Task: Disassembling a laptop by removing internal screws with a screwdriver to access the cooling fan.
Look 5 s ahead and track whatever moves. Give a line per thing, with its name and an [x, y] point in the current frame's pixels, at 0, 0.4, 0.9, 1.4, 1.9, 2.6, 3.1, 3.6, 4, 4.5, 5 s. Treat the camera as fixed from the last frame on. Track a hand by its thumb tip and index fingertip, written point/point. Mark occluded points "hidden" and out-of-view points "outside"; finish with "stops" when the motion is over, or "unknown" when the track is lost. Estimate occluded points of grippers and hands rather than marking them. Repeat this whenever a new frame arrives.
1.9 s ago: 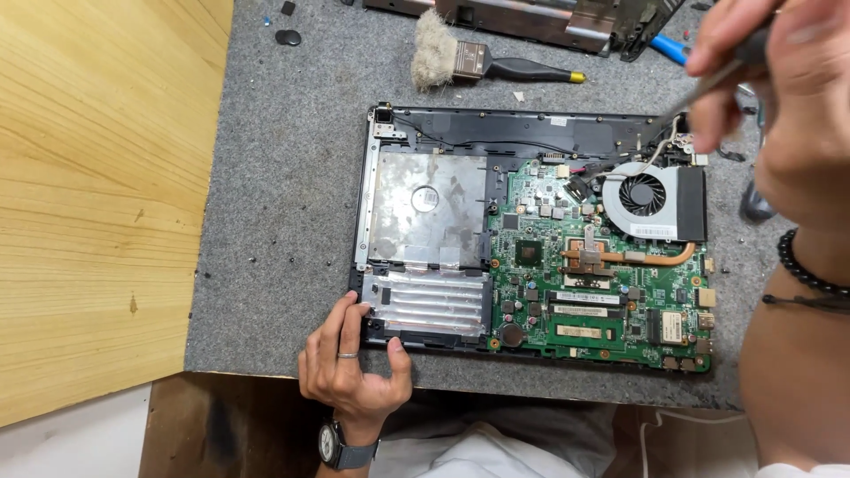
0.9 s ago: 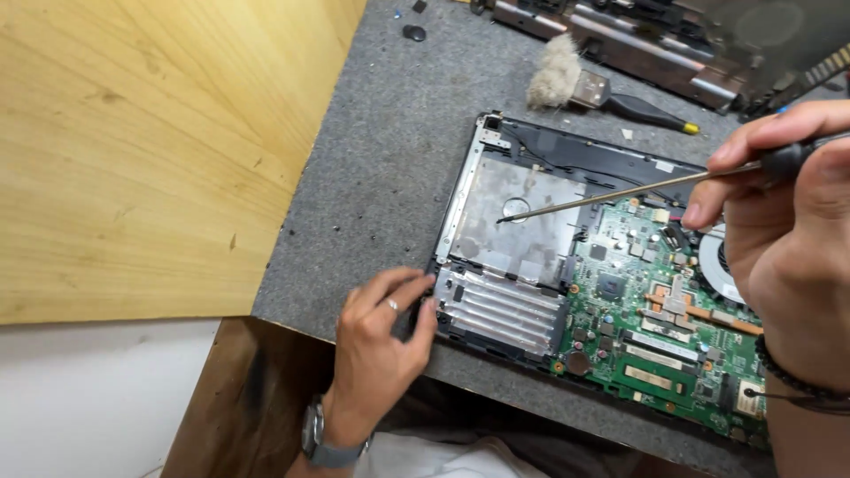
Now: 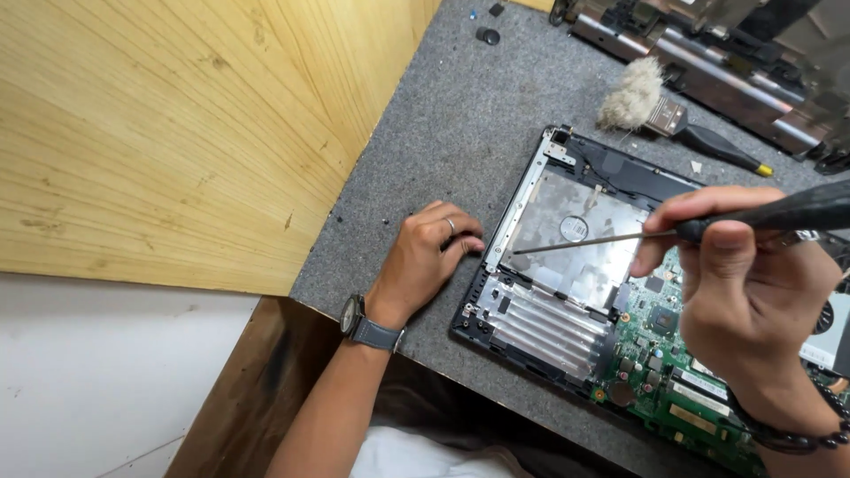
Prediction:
long black-handled screwdriver: [693, 230] [640, 226] [635, 219] [567, 178] [583, 172] [609, 162] [557, 182] [577, 179] [593, 168] [594, 180] [607, 158]
left hand: [483, 247]/[482, 234] [489, 252]/[491, 238] [492, 253]/[495, 238] [483, 181]/[519, 92] [636, 137]/[642, 63] [644, 175]/[693, 99] [670, 192]/[669, 116] [674, 191]/[681, 97] [672, 182]/[685, 93] [677, 195]/[698, 122] [637, 175]/[673, 90]
right hand: [720, 224]/[671, 213] [656, 224]/[612, 215] [649, 213]/[612, 207] [557, 195]/[535, 218] [542, 197]/[547, 193] [587, 215]/[587, 208] [558, 213]/[620, 227] [564, 215]/[548, 190] [567, 201]/[554, 200] [580, 205]/[562, 209] [585, 190]/[556, 179]

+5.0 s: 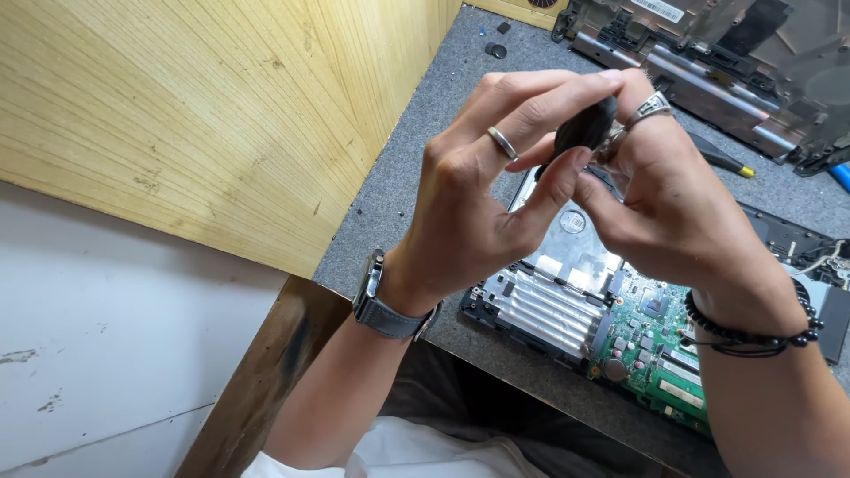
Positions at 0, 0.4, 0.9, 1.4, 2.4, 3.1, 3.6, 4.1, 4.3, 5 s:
long black-handled screwdriver: [574, 138] [570, 142] [602, 135] [676, 119] [527, 155] [577, 153] [577, 144] [579, 136] [591, 136] [581, 138]
left hand: [589, 145]/[606, 82] [598, 159]/[574, 83] [505, 244]/[516, 220] [509, 233]/[504, 239] [451, 239]/[451, 229] [488, 244]/[492, 236] [504, 241]/[503, 238] stops
right hand: [563, 167]/[542, 161] [548, 162]/[566, 132] [590, 139]/[630, 92] [659, 123]/[735, 64] [523, 168]/[534, 131] [566, 156]/[594, 112] [570, 145]/[591, 106] [574, 138]/[598, 107] [583, 134]/[609, 99] [573, 137]/[604, 103]

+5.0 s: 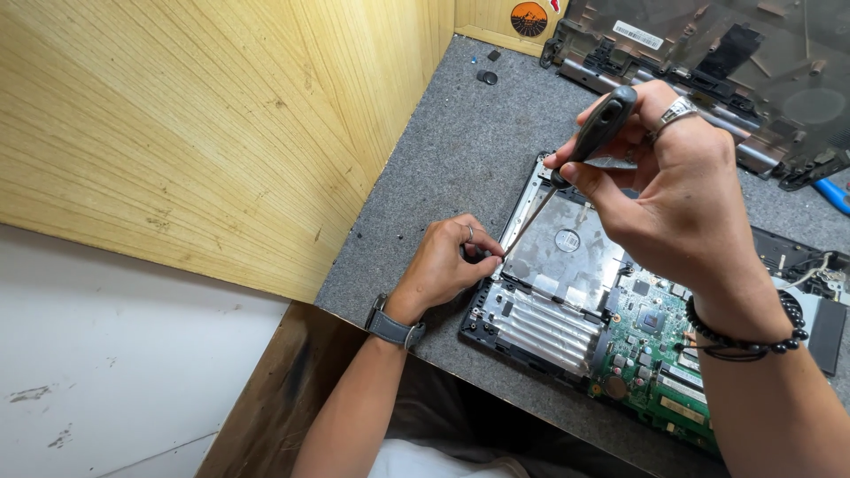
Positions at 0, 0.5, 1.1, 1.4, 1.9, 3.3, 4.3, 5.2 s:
long black-handled screwdriver: [568, 166] [576, 165] [579, 164] [569, 167] [568, 171] [547, 194] [547, 191] [569, 187]
right hand: [561, 165]/[587, 133] [569, 165]/[590, 127] [572, 164]/[596, 127] [563, 168]/[586, 137] [567, 169]/[582, 136] [537, 205]/[537, 160] [539, 200]/[548, 156] [560, 195]/[573, 150]

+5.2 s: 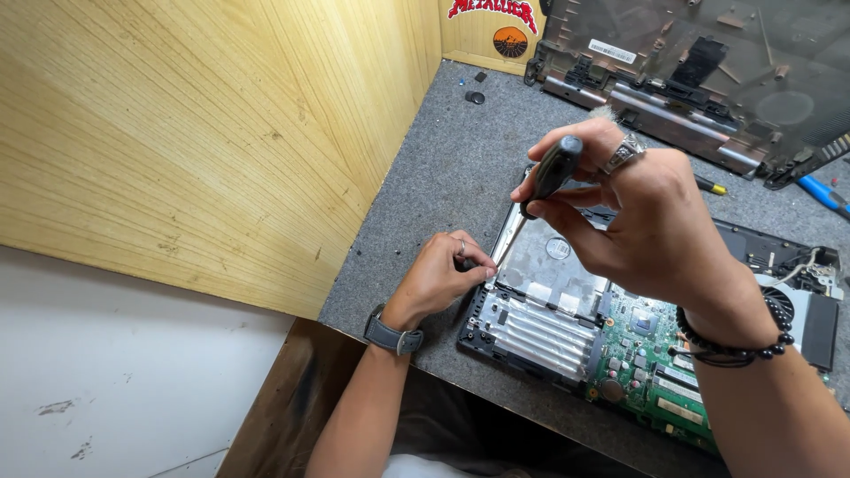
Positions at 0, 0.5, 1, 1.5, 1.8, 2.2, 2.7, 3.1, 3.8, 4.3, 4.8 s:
long black-handled screwdriver: [537, 197] [539, 195] [520, 208] [520, 205] [520, 204] [524, 202] [534, 184] [546, 174] stops
right hand: [530, 204]/[536, 163] [530, 206]/[539, 155] [512, 221]/[512, 175] [511, 220]/[514, 173] [514, 218]/[514, 172] [517, 216]/[518, 172] [525, 196]/[537, 161] [531, 183]/[552, 160] [536, 183]/[554, 152] [532, 182]/[559, 155] [528, 188]/[552, 156]

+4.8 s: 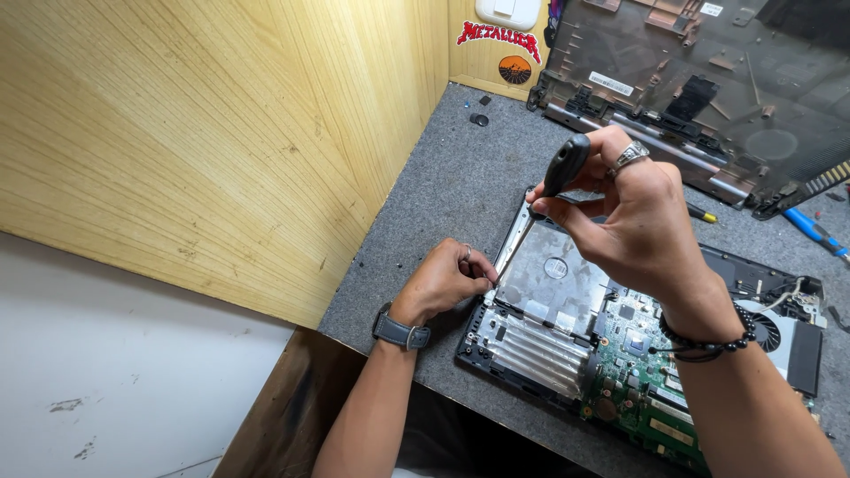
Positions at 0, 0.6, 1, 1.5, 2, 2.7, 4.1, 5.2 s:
long black-handled screwdriver: [547, 197] [532, 216] [523, 218] [523, 233] [510, 217] [518, 237] [513, 239] [561, 242]
left hand: [492, 284]/[498, 285] [488, 285]/[497, 286] [488, 284]/[496, 287] [491, 301]/[498, 294] [527, 265]/[521, 238] [526, 246]/[532, 219] [532, 250]/[528, 247] [559, 239]/[558, 223]
right hand: [531, 207]/[556, 178] [528, 229]/[522, 183] [477, 229]/[553, 231] [505, 238]/[553, 268] [487, 208]/[552, 235] [500, 246]/[520, 215] [528, 230]/[520, 224] outside

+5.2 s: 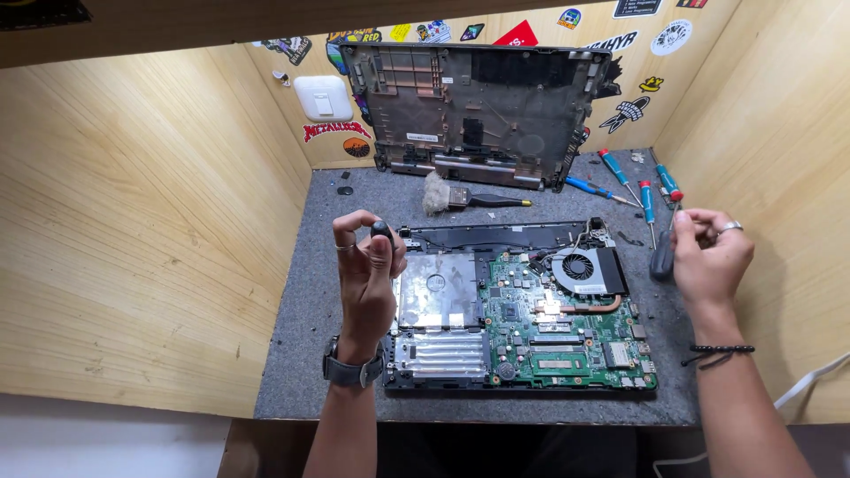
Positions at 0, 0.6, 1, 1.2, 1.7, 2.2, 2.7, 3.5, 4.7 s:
long black-handled screwdriver: [384, 242] [352, 251] [361, 250] [358, 252] [321, 255] [339, 224] [350, 212] [359, 206] [371, 189]
left hand: [380, 240]/[379, 231] [334, 242]/[353, 231] [350, 238]/[351, 228] [331, 228]/[353, 229] [268, 238]/[309, 234] [315, 194]/[336, 223] [331, 179]/[350, 210] [332, 158]/[356, 184] [371, 154]/[380, 147]
right hand: [680, 213]/[679, 214] [680, 231]/[679, 234] [677, 233]/[675, 237] [674, 232]/[671, 237] [669, 234]/[669, 235] [667, 233]/[667, 234] [666, 234]/[667, 235] [668, 234]/[667, 234] [391, 248]/[385, 253]

